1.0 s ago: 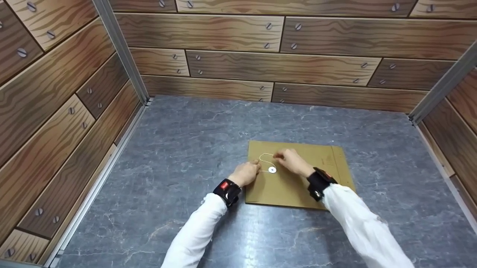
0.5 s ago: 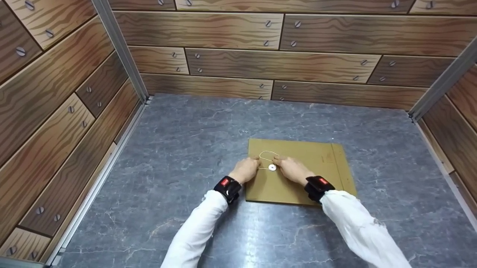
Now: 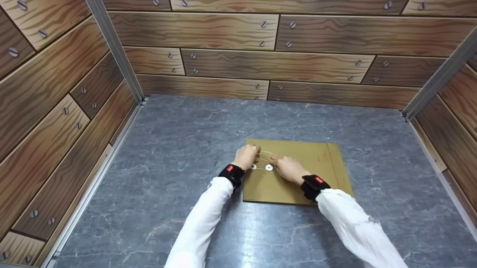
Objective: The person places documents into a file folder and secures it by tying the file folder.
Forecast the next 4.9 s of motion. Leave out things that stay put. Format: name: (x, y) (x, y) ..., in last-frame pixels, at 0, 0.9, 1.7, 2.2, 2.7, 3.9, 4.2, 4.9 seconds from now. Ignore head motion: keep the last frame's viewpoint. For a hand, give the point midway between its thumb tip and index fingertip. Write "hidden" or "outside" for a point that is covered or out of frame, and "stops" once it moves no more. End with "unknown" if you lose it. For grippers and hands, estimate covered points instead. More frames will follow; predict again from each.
white closure string: (262, 156) (261, 157) (258, 158) (256, 159) (253, 158) (248, 161) (251, 167) (258, 171)
left hand: (264, 160) (264, 158) (261, 161) (258, 161) (255, 160) (252, 169) (255, 173) (267, 183)
right hand: (278, 167) (278, 168) (279, 168) (277, 167) (267, 166) stops

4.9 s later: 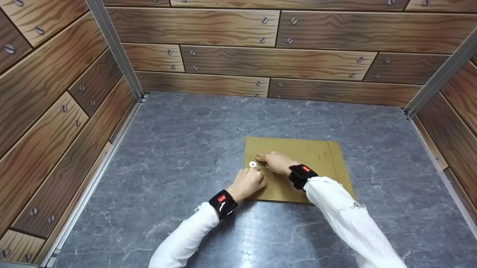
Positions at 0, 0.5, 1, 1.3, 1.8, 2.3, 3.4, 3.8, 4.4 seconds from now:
white closure string: (259, 169) (260, 177) (260, 177) (260, 178) (261, 176) (263, 173) (265, 176) (266, 173) (270, 169)
left hand: (267, 181) (255, 164) (256, 165) (256, 166) (255, 166) (255, 167) (257, 181) stops
right hand: (268, 164) (267, 164) (265, 164) (264, 174) (268, 175) (271, 175) (274, 182) (276, 180) (283, 172)

